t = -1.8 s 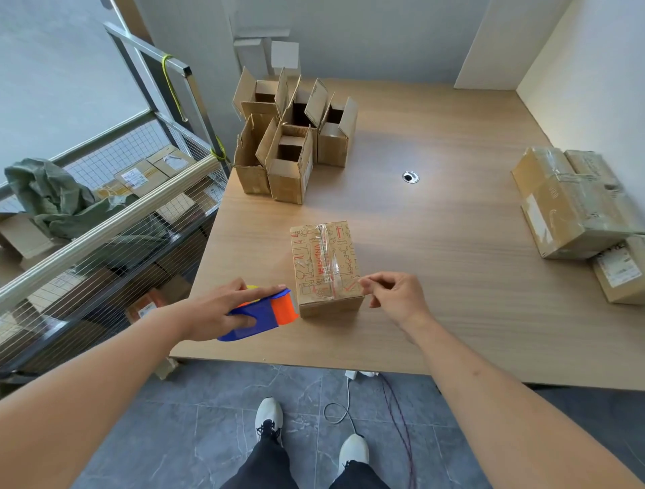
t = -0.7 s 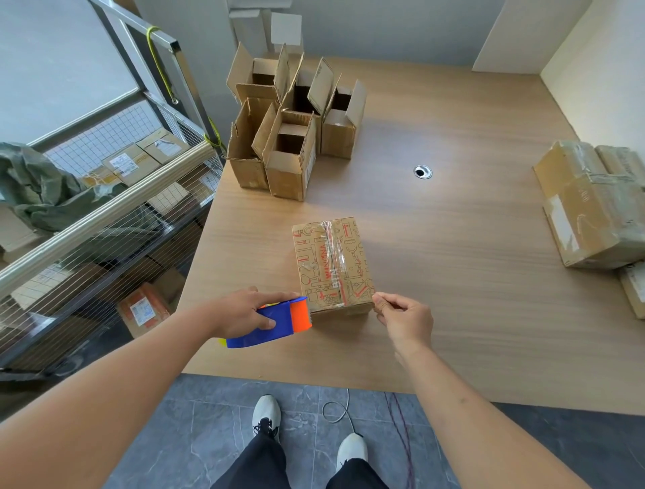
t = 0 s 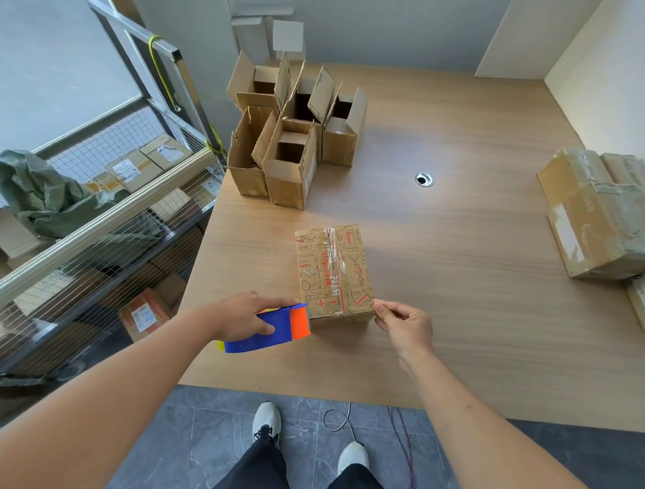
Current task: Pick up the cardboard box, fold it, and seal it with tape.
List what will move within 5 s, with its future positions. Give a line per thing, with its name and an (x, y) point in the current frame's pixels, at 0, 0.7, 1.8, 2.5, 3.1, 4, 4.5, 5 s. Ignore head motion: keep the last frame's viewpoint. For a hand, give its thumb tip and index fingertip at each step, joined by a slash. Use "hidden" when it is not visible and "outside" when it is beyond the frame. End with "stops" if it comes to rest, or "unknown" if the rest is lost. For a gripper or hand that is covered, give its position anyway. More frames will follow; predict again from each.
cardboard box with red printed pattern: (334, 273) (330, 272) (328, 271) (330, 269) (327, 290) (310, 277) stops
blue and orange tape dispenser: (264, 328) (264, 326) (237, 337) (242, 339) (233, 297) (240, 313) (243, 324) (250, 343)
left hand: (274, 323)/(298, 295) (273, 321)/(299, 295) (240, 335)/(262, 305) (261, 323)/(260, 322) (230, 310)/(247, 264) (231, 331)/(257, 293) (237, 341)/(265, 302) (238, 352)/(276, 313)
right hand: (374, 309)/(375, 302) (363, 293)/(375, 279) (310, 301)/(329, 265) (295, 312)/(328, 264) (348, 300)/(333, 282) (320, 327)/(290, 288) (269, 318)/(272, 317) (281, 325)/(287, 328)

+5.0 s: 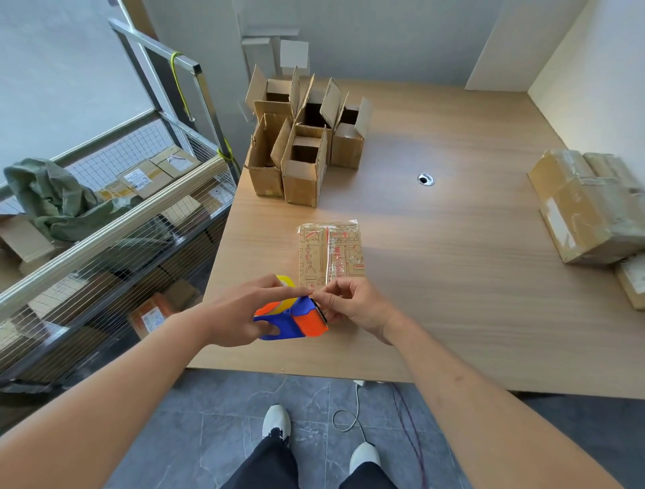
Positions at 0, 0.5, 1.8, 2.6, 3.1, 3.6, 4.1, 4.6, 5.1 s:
blue and orange tape dispenser: (285, 314) (278, 329) (265, 309) (253, 321) (256, 322) (254, 295) (246, 294) (249, 296) (241, 300)
left hand: (273, 323)/(309, 285) (278, 325)/(299, 295) (275, 296)/(293, 279) (254, 312)/(274, 291) (265, 303)/(279, 289) (262, 286)/(271, 262) (264, 301)/(265, 269) (257, 291)/(262, 271) (288, 287)/(300, 270)
right hand: (314, 296)/(318, 301) (350, 303)/(352, 306) (365, 293)/(374, 309) (313, 295)/(310, 269) (305, 296)/(308, 271) (302, 296)/(307, 271) (298, 302)/(307, 278) (302, 299)/(312, 278) (307, 313)/(322, 270)

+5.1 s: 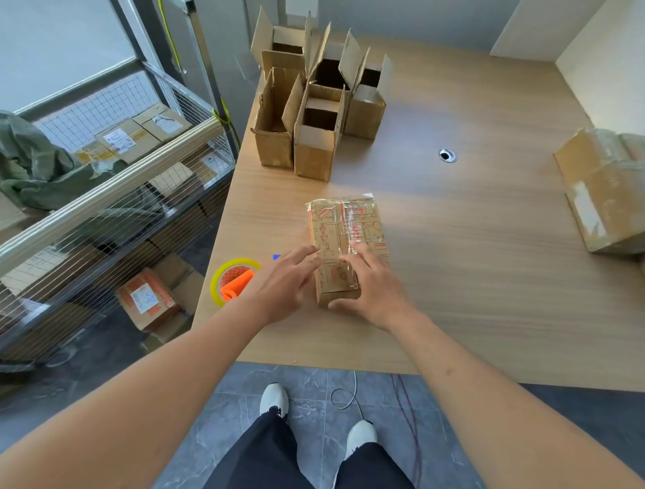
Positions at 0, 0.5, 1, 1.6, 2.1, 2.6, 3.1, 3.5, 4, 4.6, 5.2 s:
cardboard box with red printed pattern: (349, 249) (350, 246) (353, 247) (357, 246) (362, 243) (362, 244) (360, 244) (360, 249) (372, 246) (382, 262) (379, 261)
left hand: (307, 273)/(319, 254) (332, 300)/(335, 272) (355, 302)/(340, 274) (366, 293)/(360, 253) (381, 285)/(369, 245) (369, 294)/(373, 248) (367, 293)/(371, 251) (343, 269)/(360, 253) (346, 270)/(366, 254) (359, 296)/(367, 264) (366, 309)/(362, 269)
right hand: (327, 303)/(343, 255) (346, 297)/(355, 262) (389, 294)/(379, 273) (398, 292)/(385, 272) (406, 281)/(401, 264) (396, 269)/(395, 271) (381, 294)/(379, 262) (397, 285)/(384, 265) (361, 303)/(381, 258) (424, 284)/(400, 253) (403, 284)/(400, 250)

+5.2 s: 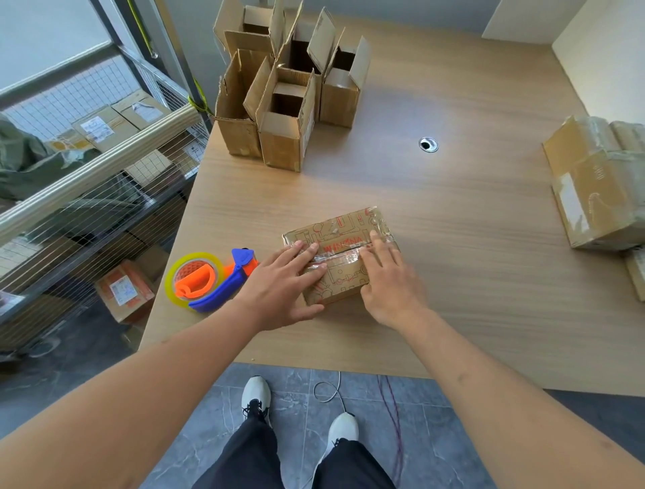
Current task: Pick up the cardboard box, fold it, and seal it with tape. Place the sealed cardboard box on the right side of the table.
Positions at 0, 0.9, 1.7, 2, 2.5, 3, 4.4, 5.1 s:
cardboard box with red printed pattern: (339, 256) (313, 248) (324, 245) (323, 251) (322, 251) (322, 258) (323, 239) (366, 174)
left hand: (322, 306)/(322, 264) (303, 292)/(314, 264) (299, 294)/(304, 266) (289, 297)/(306, 266) (292, 296)/(309, 265) (277, 290)/(312, 273) (285, 246)/(284, 217) (314, 152)/(321, 120)
right hand: (364, 281)/(363, 244) (333, 300)/(344, 263) (364, 293)/(371, 266) (323, 295)/(352, 248) (325, 299)/(330, 263) (314, 311)/(340, 272) (293, 270)/(343, 223) (320, 192)/(411, 155)

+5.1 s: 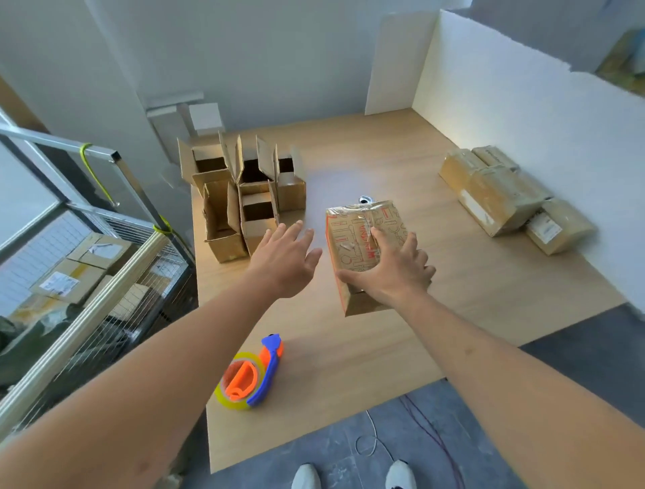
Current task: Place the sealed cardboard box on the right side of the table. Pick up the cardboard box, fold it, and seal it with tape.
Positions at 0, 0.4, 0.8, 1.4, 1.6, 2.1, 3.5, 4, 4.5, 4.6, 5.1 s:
cardboard box with red printed pattern: (369, 254) (434, 238) (510, 240) (559, 248) (549, 254) (535, 256) (523, 250) stops
left hand: (318, 247)/(310, 224) (386, 218)/(374, 194) (477, 213)/(463, 189) (549, 215)/(531, 200) (539, 217)/(522, 206) (531, 225)/(515, 219) (550, 216)/(527, 205) (532, 183)/(499, 171) (390, 225)/(367, 219) (363, 228)/(341, 221) (271, 215)/(257, 205)
right hand: (336, 272)/(378, 227) (410, 249)/(459, 205) (512, 250)/(550, 208) (579, 247)/(599, 217) (566, 247)/(582, 221) (551, 253)/(561, 227) (577, 205)/(560, 197) (563, 170)/(533, 160) (414, 215)/(399, 195) (390, 219)/(378, 197) (296, 215)/(293, 201)

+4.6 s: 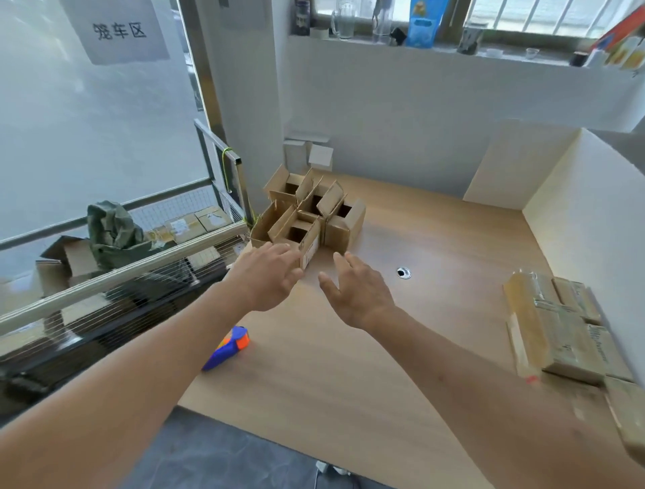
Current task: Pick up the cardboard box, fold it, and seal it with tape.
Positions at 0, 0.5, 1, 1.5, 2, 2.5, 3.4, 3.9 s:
blue and orange tape dispenser: (220, 349) (220, 349) (220, 349) (220, 349) (220, 349) (220, 349) (220, 349) (214, 336)
small plain brown cardboard box: (298, 237) (298, 237) (298, 237) (297, 257) (309, 301) (307, 331) (297, 332) (289, 333)
left hand: (299, 269)/(297, 258) (273, 235)/(273, 224) (273, 238)/(276, 229) (271, 236)/(277, 229) (285, 288)/(296, 286) (279, 333)/(284, 327) (247, 327)/(248, 315) (215, 354)/(223, 308)
right hand: (322, 273)/(338, 255) (291, 243)/(303, 234) (288, 242)/(298, 238) (303, 257)/(304, 256) (335, 301)/(324, 298) (332, 335)/(328, 321) (299, 336)/(308, 326) (291, 339)/(300, 327)

